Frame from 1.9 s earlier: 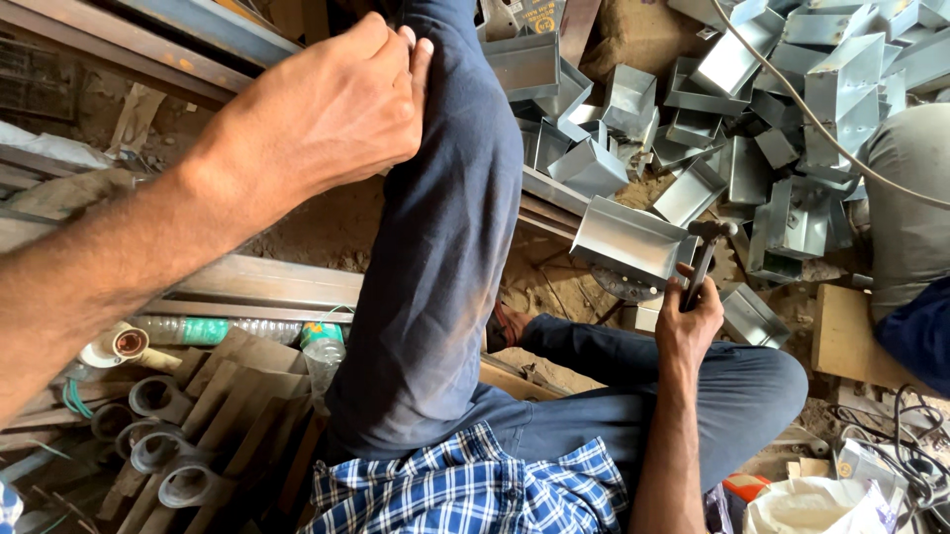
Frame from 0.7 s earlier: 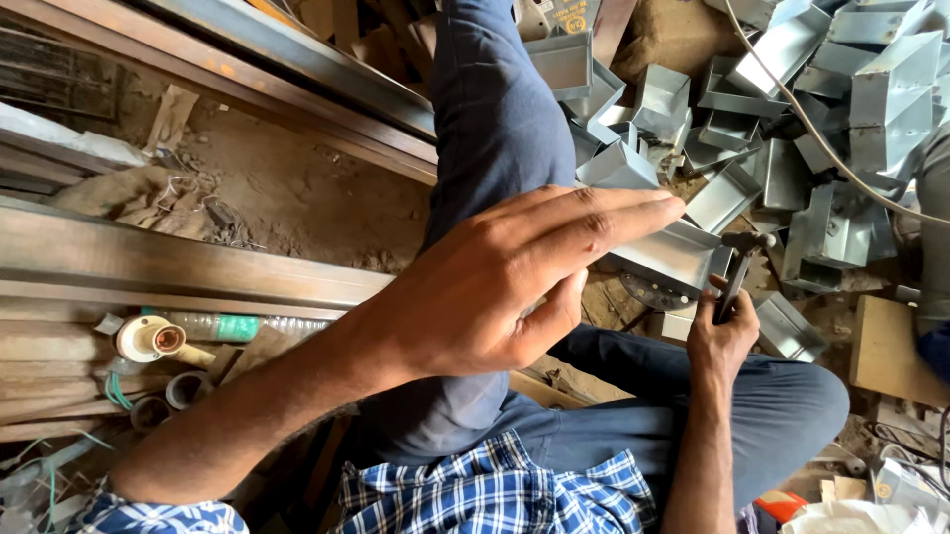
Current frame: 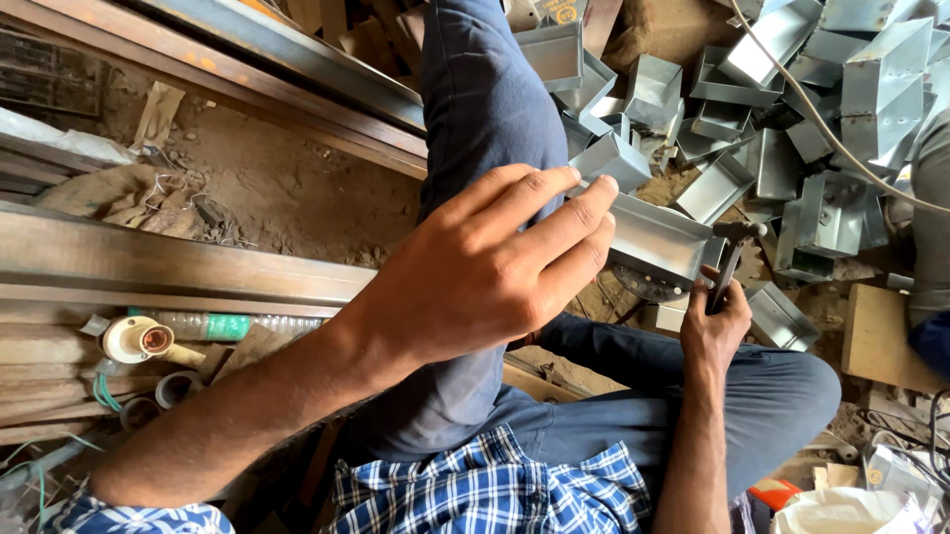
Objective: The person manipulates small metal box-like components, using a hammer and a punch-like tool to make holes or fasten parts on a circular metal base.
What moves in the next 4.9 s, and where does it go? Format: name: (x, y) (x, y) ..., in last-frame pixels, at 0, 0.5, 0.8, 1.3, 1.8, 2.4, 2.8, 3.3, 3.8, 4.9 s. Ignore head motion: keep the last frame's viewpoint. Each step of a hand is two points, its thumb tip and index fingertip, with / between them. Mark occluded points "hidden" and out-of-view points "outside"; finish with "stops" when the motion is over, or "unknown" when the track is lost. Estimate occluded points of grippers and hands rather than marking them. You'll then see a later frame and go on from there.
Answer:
left hand: (582, 242)/(595, 220) (436, 76)/(404, 123) (445, 101)/(419, 136) (437, 114)/(415, 137) (395, 139)/(347, 125) (403, 141)/(347, 88) (410, 143)/(358, 114) (484, 207)/(536, 176) (584, 303)/(664, 240) (666, 288)/(699, 236)

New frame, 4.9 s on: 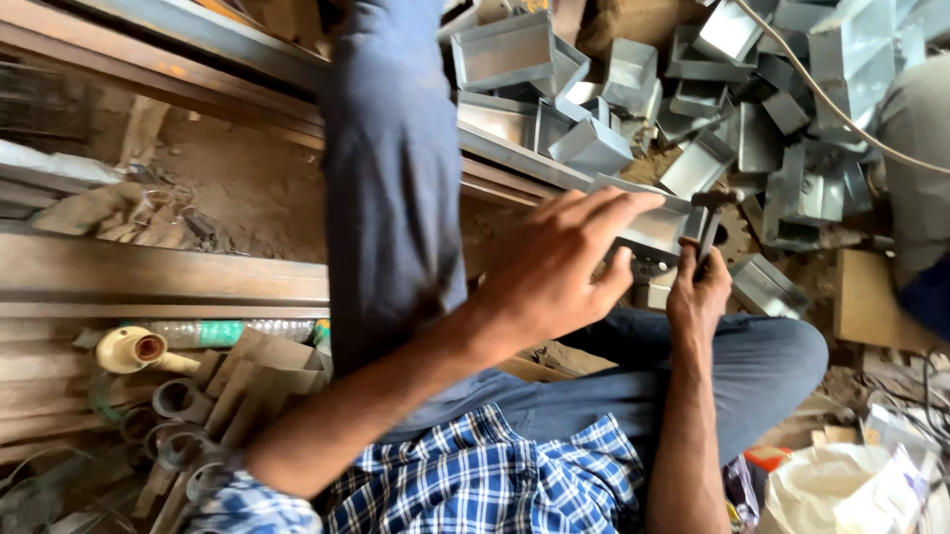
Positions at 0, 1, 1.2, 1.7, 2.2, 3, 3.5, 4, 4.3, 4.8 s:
small ball-peen hammer: (707, 240) (669, 237) stops
left hand: (623, 250)/(649, 195) (637, 186)/(631, 150) (632, 193)/(623, 167) (616, 205)/(615, 174) stops
right hand: (689, 247)/(688, 243) (658, 244)/(657, 262) (650, 242)/(654, 260) (651, 242)/(641, 262) (650, 244)/(636, 261) (650, 242)/(634, 258) (650, 245)/(636, 260) (664, 247)/(637, 260) (643, 248)/(633, 262) (643, 248)/(634, 262)

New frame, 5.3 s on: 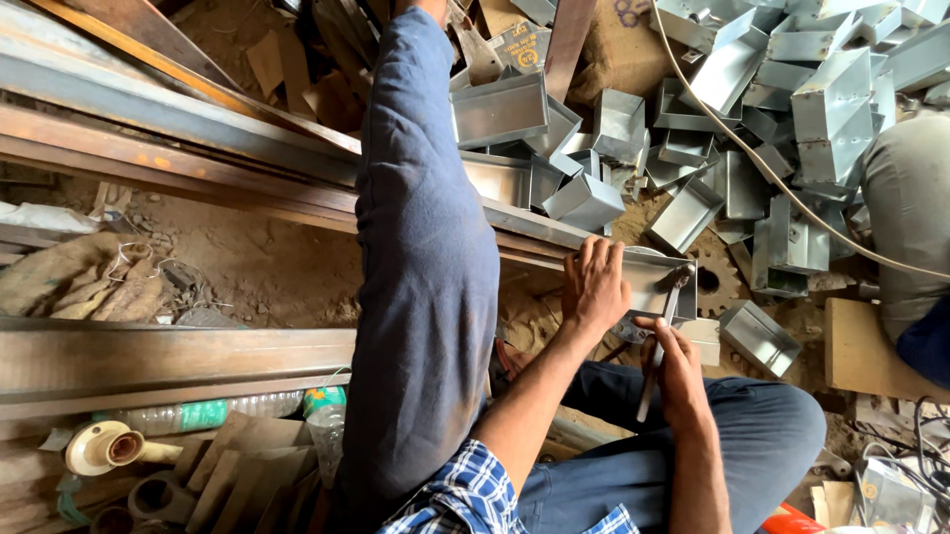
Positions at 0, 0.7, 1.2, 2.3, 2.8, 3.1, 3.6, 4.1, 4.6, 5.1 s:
left hand: (615, 278)/(614, 244) (615, 278)/(615, 244) (614, 279)/(613, 244) (407, 457)/(486, 364) (324, 369)/(465, 342) (318, 298)/(413, 280) (390, 504)/(455, 318) outside/(444, 317) (519, 510)/(451, 320) (515, 504)/(446, 326)

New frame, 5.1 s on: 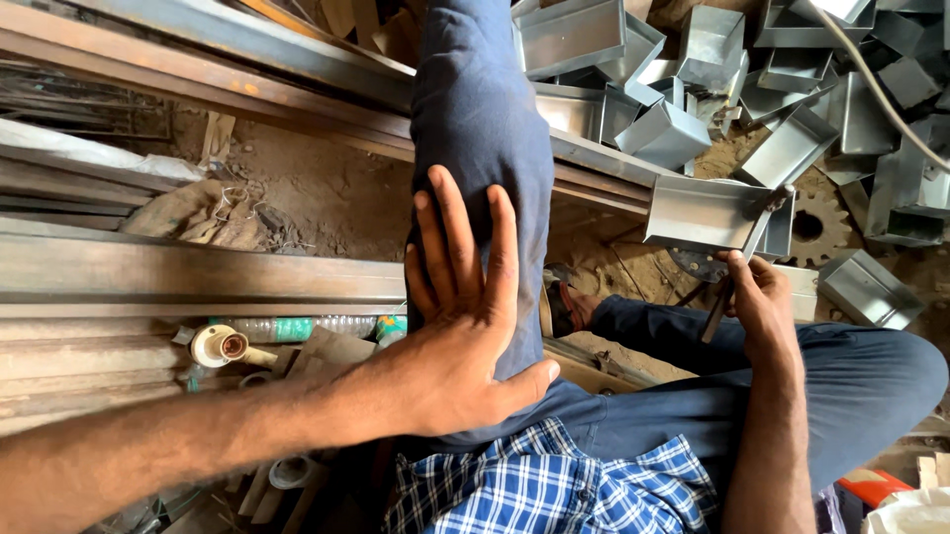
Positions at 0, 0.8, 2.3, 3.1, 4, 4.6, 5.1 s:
small ball-peen hammer: (748, 249) (844, 266) (887, 248) (852, 295) (775, 272) (756, 266) (756, 266)
open rectangular sheet-metal box: (715, 218) (719, 226) (703, 218) (691, 245) stops
left hand: (557, 367)/(499, 196) (727, 208)/(739, 154) (685, 192)/(677, 126) (728, 209)/(735, 213) (678, 215)/(670, 180) stops
right hand: (731, 254)/(716, 259) (833, 276)/(806, 267) (869, 267)/(837, 279) (838, 303)/(813, 304) (763, 291)/(744, 297) (745, 288)/(729, 297) (744, 287)/(727, 295)

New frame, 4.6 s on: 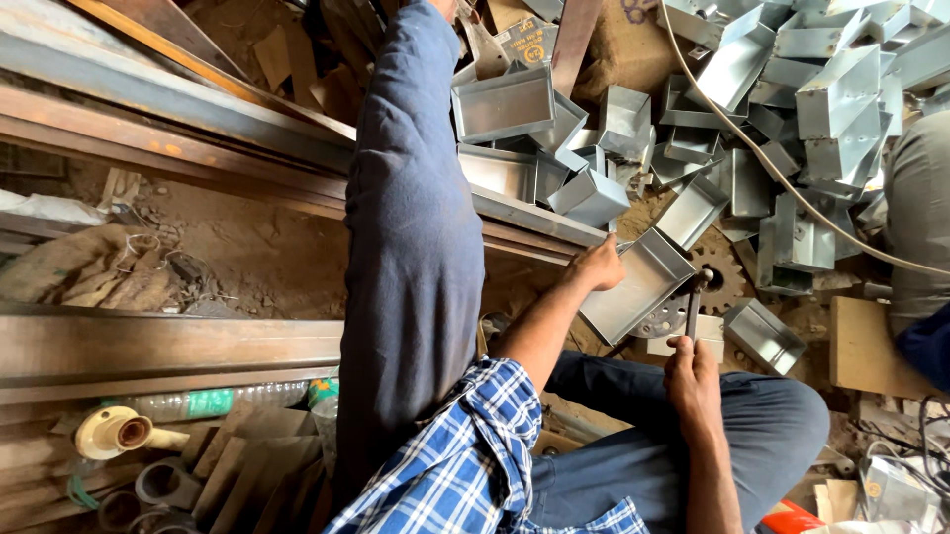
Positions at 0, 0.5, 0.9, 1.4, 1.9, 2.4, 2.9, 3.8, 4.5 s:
left hand: (614, 266)/(607, 231) (614, 263)/(608, 233) (612, 264)/(607, 235) (613, 262)/(608, 236) (612, 264)/(607, 236) (614, 263)/(607, 237) (614, 264)/(607, 238) (623, 264)/(593, 206) (780, 215)/(825, 200)

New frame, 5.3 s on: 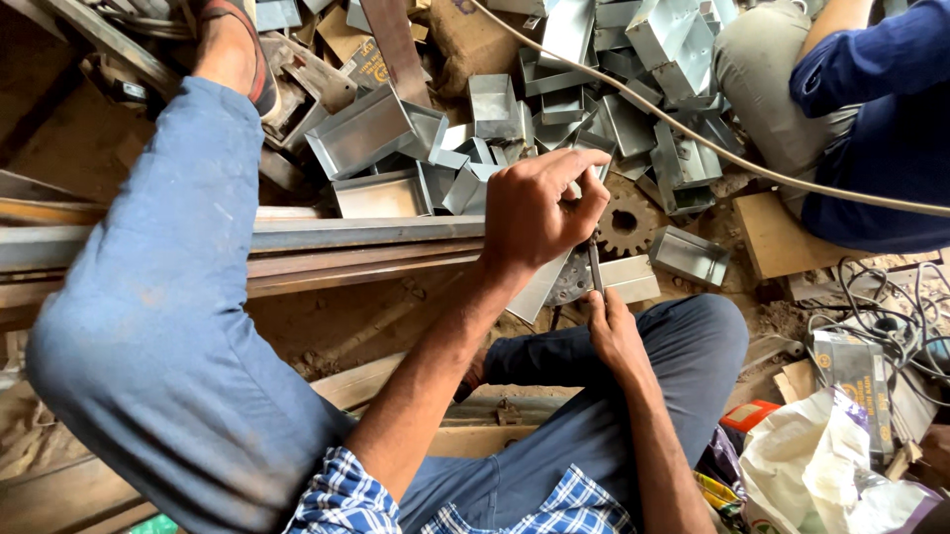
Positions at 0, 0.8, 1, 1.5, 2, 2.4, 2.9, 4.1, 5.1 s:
open rectangular sheet-metal box: (539, 279) (536, 257) (541, 258) (547, 256) (548, 259) (548, 258) (550, 257) (544, 259) (542, 257)
left hand: (594, 170)/(605, 159) (537, 217)/(491, 179) (534, 233)/(499, 215) (524, 232)/(510, 234) stops

